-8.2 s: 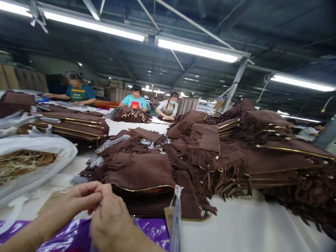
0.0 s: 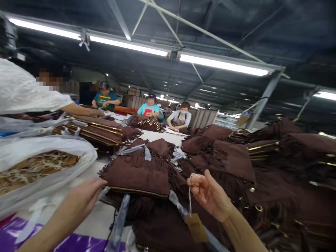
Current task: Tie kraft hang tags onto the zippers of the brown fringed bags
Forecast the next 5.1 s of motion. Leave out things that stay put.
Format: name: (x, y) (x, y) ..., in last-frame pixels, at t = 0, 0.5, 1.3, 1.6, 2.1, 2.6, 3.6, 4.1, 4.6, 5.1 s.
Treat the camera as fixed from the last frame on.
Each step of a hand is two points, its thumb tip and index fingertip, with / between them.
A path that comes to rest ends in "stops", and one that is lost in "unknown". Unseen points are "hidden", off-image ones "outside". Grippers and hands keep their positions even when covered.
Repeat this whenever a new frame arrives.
kraft hang tag with string: (196, 228) (200, 239) outside outside hidden hidden hidden hidden outside outside
brown fringed bag with gold zipper: (138, 176) (136, 176) (134, 177) (137, 183) (139, 184) (139, 183) (140, 186) (139, 188) (141, 191) (141, 184)
left hand: (103, 192)/(109, 190) (175, 197)/(171, 203) (156, 220)/(157, 208) (162, 221)/(159, 226) (157, 230)/(160, 232) (158, 219)/(164, 227) (159, 223)/(159, 240) (161, 226)/(161, 229) (142, 236)/(143, 241) (146, 203)/(145, 212)
right hand: (200, 173)/(193, 183) (178, 214)/(173, 214) (181, 213)/(180, 222) (169, 215)/(168, 223) (165, 213)/(162, 217) (166, 212)/(165, 220) (164, 218)/(163, 228) (157, 220)/(153, 227) (162, 220)/(158, 223) (148, 217)/(149, 228)

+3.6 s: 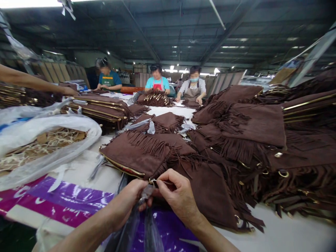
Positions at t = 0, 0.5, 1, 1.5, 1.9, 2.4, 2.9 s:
kraft hang tag with string: hidden hidden (177, 214) (163, 209) (165, 206) (167, 201) (158, 183)
left hand: (153, 184)/(155, 197) (156, 187)/(158, 189) (138, 193)/(139, 197) (139, 168)/(138, 175) (147, 184)/(143, 188) (143, 177)/(139, 183) (133, 180)/(136, 180)
right hand: (160, 181)/(159, 188) (154, 182)/(150, 187) (158, 182)/(155, 185) (143, 179)/(143, 188) (147, 177)/(150, 187) (160, 176)/(159, 176) (158, 178)/(158, 160)

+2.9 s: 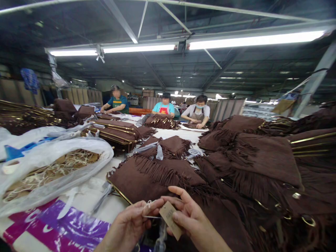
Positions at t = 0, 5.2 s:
left hand: (146, 212)/(148, 212) (113, 177)/(122, 182)
right hand: (171, 212)/(169, 191) (126, 194)/(127, 189)

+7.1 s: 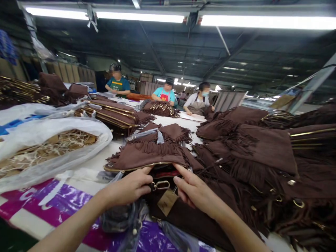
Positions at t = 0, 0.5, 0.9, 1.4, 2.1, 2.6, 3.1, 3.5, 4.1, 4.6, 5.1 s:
brown fringed bag with gold zipper: (148, 157) (161, 147) (162, 147) (163, 148) (154, 148) (147, 147) (147, 145) (156, 141) (173, 139) (167, 133) (161, 129)
plastic-wrapped coiled strap with gold clasp: (123, 213) (137, 195) (146, 186) (145, 191) (145, 191) (146, 193) (146, 193) (146, 194) (152, 193) (150, 192) (152, 186)
left hand: (151, 191)/(152, 196) (165, 176)/(166, 181) (168, 164)/(165, 168) (167, 168)/(166, 174) (165, 167)/(165, 172) (164, 164)/(163, 167) (166, 165)/(165, 167) (165, 164)/(165, 168) (171, 165)/(172, 167) (167, 164)/(164, 169) (163, 157)/(160, 163)
right hand: (173, 181)/(168, 169) (176, 183)/(172, 178) (185, 208)/(177, 190) (192, 223)/(192, 215) (187, 201)/(192, 213) (173, 192)/(174, 200) (176, 174)/(172, 179) (178, 172)/(176, 177) (177, 166)/(178, 171) (177, 162)/(180, 170) (175, 175)/(172, 179)

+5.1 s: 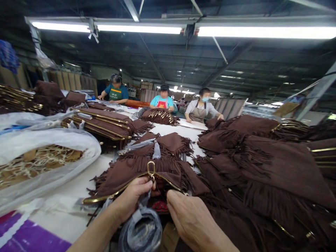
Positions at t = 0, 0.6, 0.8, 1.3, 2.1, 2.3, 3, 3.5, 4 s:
brown fringed bag with gold zipper: (139, 174) (139, 176) (139, 173) (138, 173) (139, 171) (140, 170) (147, 169) (146, 168) (144, 170)
plastic-wrapped coiled strap with gold clasp: (141, 230) (140, 235) (140, 235) (140, 236) (143, 234) (143, 234) (148, 230) (147, 220) (148, 218)
left hand: (157, 184)/(154, 190) (158, 186)/(156, 191) (160, 187)/(156, 190) (160, 187)/(157, 189) (163, 187)/(164, 192) (162, 186)/(167, 190) (167, 186)/(171, 186) (158, 184)/(166, 189) (169, 186)/(176, 183)
right hand: (173, 205)/(170, 211) (177, 200)/(178, 214) (181, 201)/(180, 212) (181, 203)/(180, 216) (179, 198)/(180, 206) (180, 196)/(185, 205) (182, 193)/(185, 203) (182, 194)/(188, 202) (179, 192)/(174, 198)

